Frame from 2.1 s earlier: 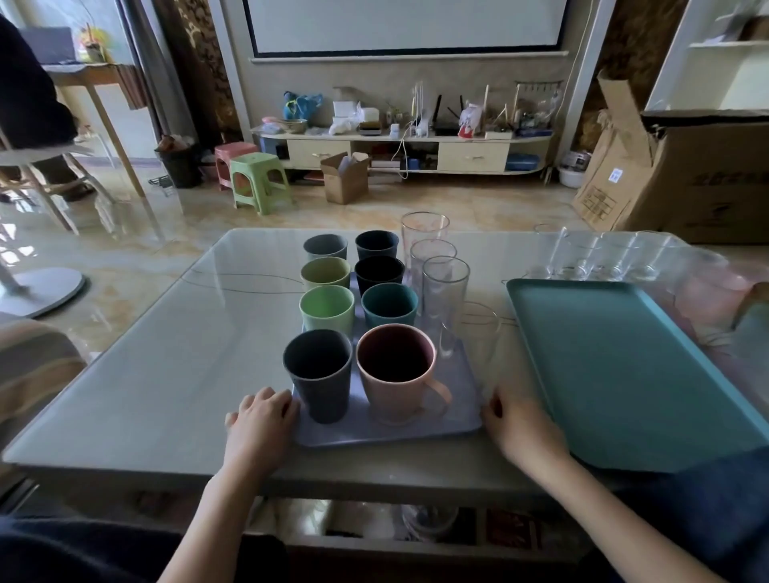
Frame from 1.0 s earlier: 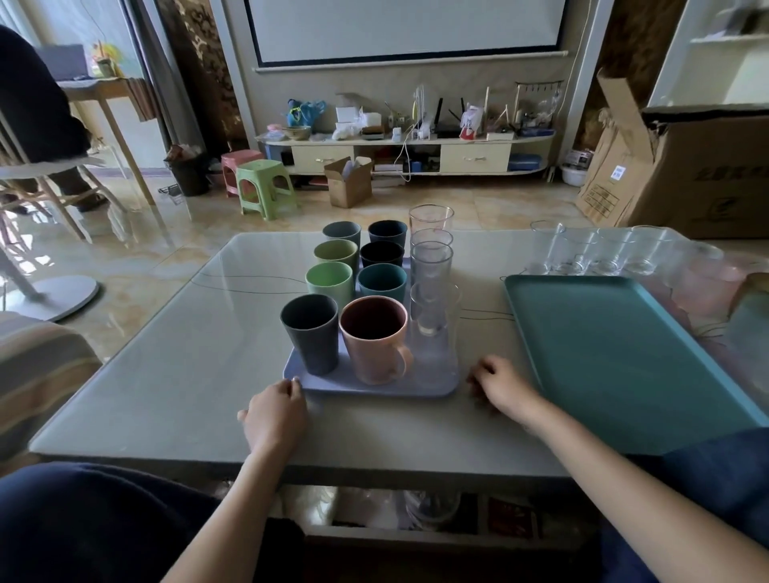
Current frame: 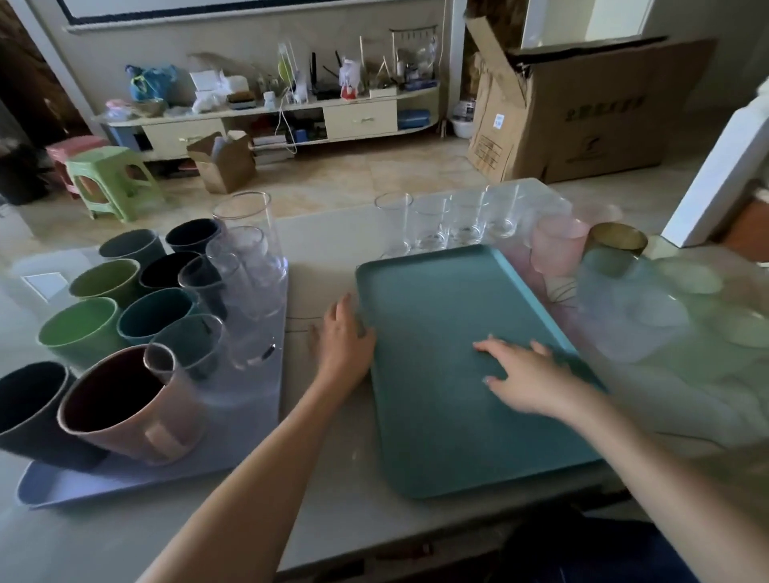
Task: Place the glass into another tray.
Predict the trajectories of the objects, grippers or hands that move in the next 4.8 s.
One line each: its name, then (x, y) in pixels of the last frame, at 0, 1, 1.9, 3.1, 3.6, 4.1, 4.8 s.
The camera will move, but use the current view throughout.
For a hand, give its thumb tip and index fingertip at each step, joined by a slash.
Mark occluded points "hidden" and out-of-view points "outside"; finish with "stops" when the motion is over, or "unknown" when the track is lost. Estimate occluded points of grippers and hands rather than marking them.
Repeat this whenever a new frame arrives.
clear glass: (394, 222) (386, 221) (358, 251) stops
clear glass: (430, 222) (430, 222) (430, 222) (412, 283) (370, 295) stops
left hand: (367, 329)/(348, 294) (354, 322)/(359, 302) (349, 322)/(356, 303) (356, 354)/(352, 325) (352, 350)/(352, 326) (354, 350)/(352, 331) (356, 335)/(345, 301)
right hand: (484, 376)/(474, 343) (386, 216)/(387, 215) (379, 179)/(380, 180) (424, 282)/(415, 277) (389, 298)/(376, 295) (405, 243)/(396, 234) (471, 219)/(471, 214)

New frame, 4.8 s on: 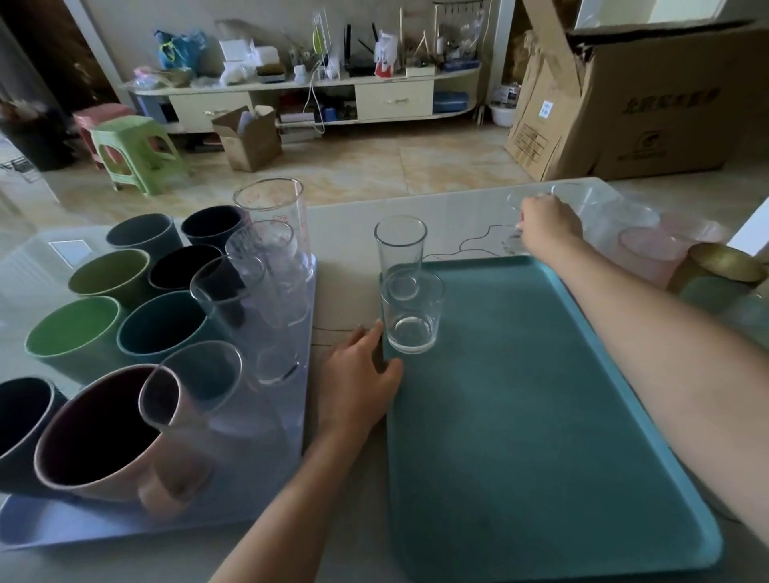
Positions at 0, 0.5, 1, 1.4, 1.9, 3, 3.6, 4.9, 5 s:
teal tray: (523, 403) (523, 403) (523, 403) (523, 403) (523, 403) (523, 403) (523, 403) (503, 388) (501, 389)
clear glass: (520, 222) (517, 294) (413, 398) (413, 384) stops
clear glass: (570, 204) (570, 204) (570, 204) (570, 204) (564, 217) (530, 299) (433, 518) (405, 479) (405, 479)
left hand: (394, 360)/(381, 315) (393, 388)/(377, 333) (394, 440)/(379, 367) (377, 434)/(384, 372) (373, 361)/(380, 328) (377, 377)/(379, 341) (374, 424)/(375, 379) (367, 424)/(365, 386) (344, 395)/(345, 363)
right hand: (533, 225)/(533, 219) (529, 289)/(530, 295) (442, 392)/(435, 397) (451, 374)/(424, 341) (564, 225)/(572, 207) (539, 294)/(547, 296) (441, 533)/(438, 525) (668, 461)/(647, 435) (665, 466)/(641, 441)

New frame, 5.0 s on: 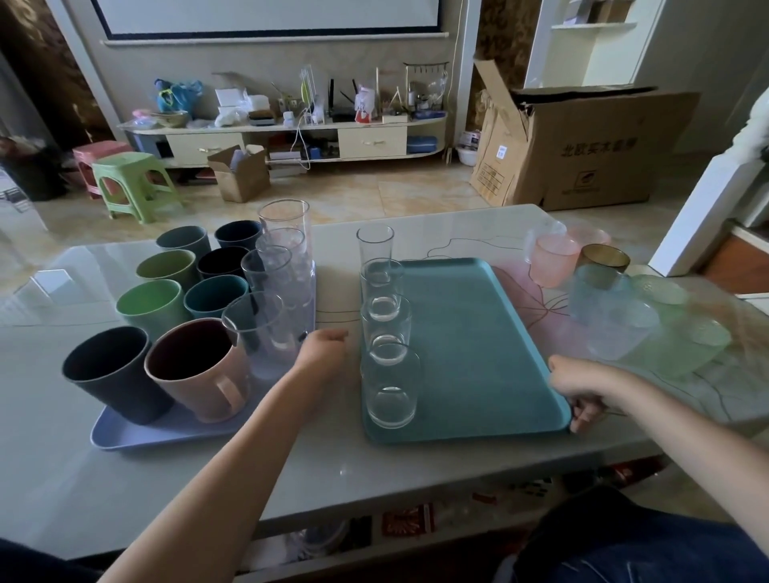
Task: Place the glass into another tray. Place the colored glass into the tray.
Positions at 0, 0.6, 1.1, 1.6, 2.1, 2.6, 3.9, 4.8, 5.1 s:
pink textured glass: (553, 261) (553, 261) (559, 257) (469, 233) (434, 257) (435, 249) stops
frosted white glass: (544, 237) (544, 237) (544, 237) (544, 237) (544, 237) (544, 237) (459, 266) (440, 283) (440, 283)
left hand: (344, 349)/(343, 331) (426, 236)/(442, 229) (545, 264)/(551, 257) (464, 228)/(464, 228) (428, 264)/(428, 261) (492, 225)/(489, 234) (462, 261)/(459, 255) (495, 247)/(501, 251) (561, 253)/(596, 245)
right hand: (563, 383)/(552, 374) (519, 339)/(544, 371) (515, 341)/(534, 357) (521, 341)/(547, 367) (520, 341)/(548, 358) (514, 317)/(526, 326) (513, 321)/(527, 331) (519, 324)/(521, 325) (517, 328)/(521, 332)

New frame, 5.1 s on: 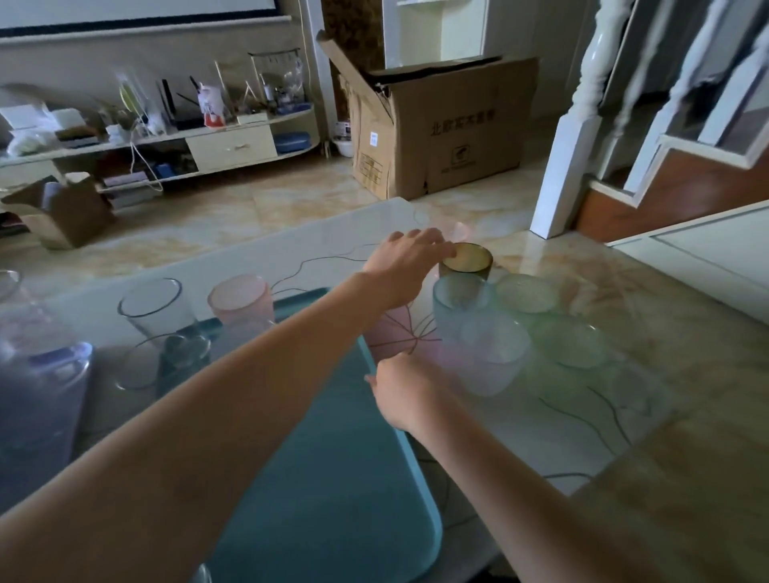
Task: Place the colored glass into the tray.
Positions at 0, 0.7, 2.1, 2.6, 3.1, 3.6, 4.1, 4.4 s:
dark amber glass: (465, 267) (361, 261) (263, 435) stops
pink textured glass: (449, 233) (449, 233) (449, 233) (449, 233) (452, 249) (417, 224) (334, 425) (285, 531)
left hand: (414, 267)/(451, 248) (346, 248)/(348, 247) (218, 353)/(270, 334) (267, 280)/(294, 290) (451, 254)/(461, 222) (397, 218)/(401, 219) (297, 427)/(307, 435) (247, 548)/(254, 553)
right hand: (381, 377)/(391, 377) (379, 366)/(379, 363) (368, 368)/(391, 383) (364, 369)/(392, 377) (370, 372)/(386, 378) (370, 363)/(388, 373) (382, 397)/(391, 398) (389, 413)/(401, 402)

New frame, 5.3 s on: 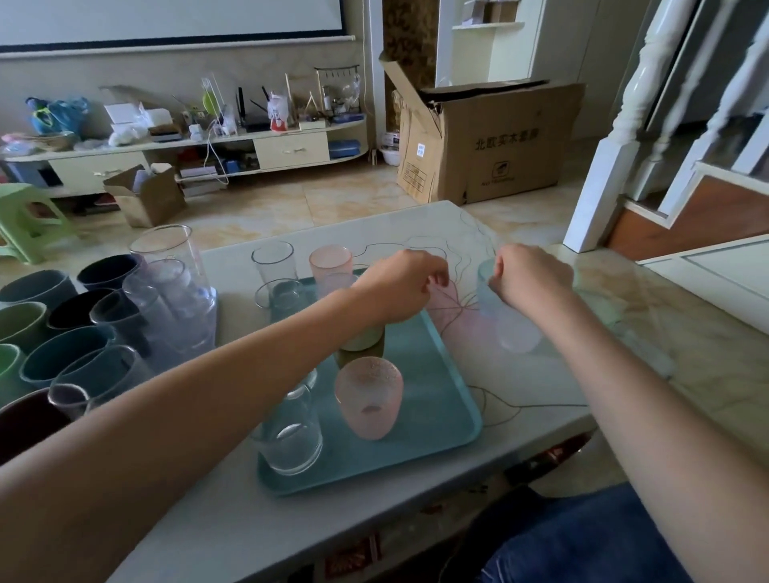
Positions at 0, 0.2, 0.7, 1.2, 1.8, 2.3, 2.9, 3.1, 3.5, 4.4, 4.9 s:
light blue textured glass: (490, 284) (490, 284) (482, 266) (385, 263) (393, 260) stops
frosted white glass: (518, 327) (516, 329) (487, 320) (458, 311) (408, 265) (401, 297) (408, 295) stops
light green textured glass: (551, 284) (551, 284) (551, 284) (551, 284) (551, 284) (551, 284) (551, 284) (551, 284) (529, 288) (428, 325) (430, 336)
light green textured glass: (600, 315) (600, 315) (600, 315) (600, 315) (600, 315) (600, 315) (600, 315) (600, 315) (573, 318) (510, 302) (493, 327)
left hand: (416, 281)/(445, 280) (447, 273)/(481, 260) (469, 276)/(469, 276) (383, 269)/(380, 266) (374, 257)/(379, 251) (360, 273)/(369, 271) (514, 278)/(529, 260) (540, 292)/(558, 272) (528, 303)/(529, 299) (416, 303)/(420, 313) (427, 330)/(432, 324)
right hand: (501, 271)/(501, 268) (487, 309)/(513, 296) (481, 288)/(481, 283) (458, 290)/(454, 287) (414, 260)/(414, 268) (408, 301)/(409, 299) (545, 294)/(568, 272) (565, 332)/(582, 309) (592, 331)/(570, 335) (520, 308)/(515, 316) (500, 328)/(492, 335)

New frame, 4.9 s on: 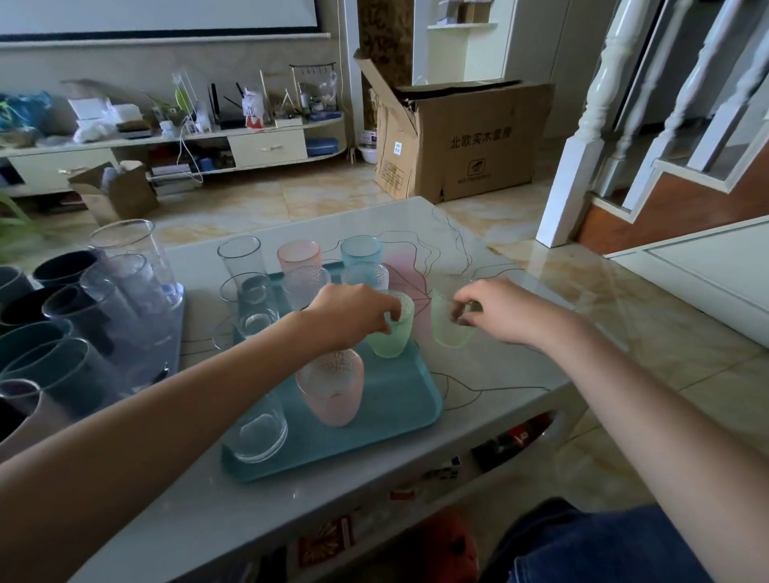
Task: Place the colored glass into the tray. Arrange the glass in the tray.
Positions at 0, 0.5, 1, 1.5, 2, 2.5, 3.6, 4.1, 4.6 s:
teal tray: (327, 363) (327, 363) (327, 363) (338, 355) (360, 341) (366, 334) stops
clear glass: (245, 267) (245, 267) (245, 267) (245, 267) (245, 267) (245, 267) (331, 236) stops
light blue textured glass: (362, 254) (362, 254) (362, 254) (362, 254) (362, 254) (362, 254) (412, 247) stops
light green textured glass: (389, 323) (370, 326) stops
light green textured glass: (453, 315) (408, 358) (423, 371) stops
left hand: (389, 319)/(396, 314) (222, 295)/(245, 287) (169, 381)/(192, 359) (235, 398)/(236, 361) (275, 360)/(282, 334) (257, 275)/(265, 280) (303, 232)/(327, 237) (290, 217)/(335, 230) (322, 217)/(347, 249)
right hand: (459, 315)/(451, 322) (423, 371)/(410, 374) (455, 316)/(435, 314) (422, 365)/(424, 351) (447, 360)/(457, 355) (483, 267)/(467, 272) (440, 222)/(409, 232) (437, 201)/(404, 220) (413, 206)/(382, 236)

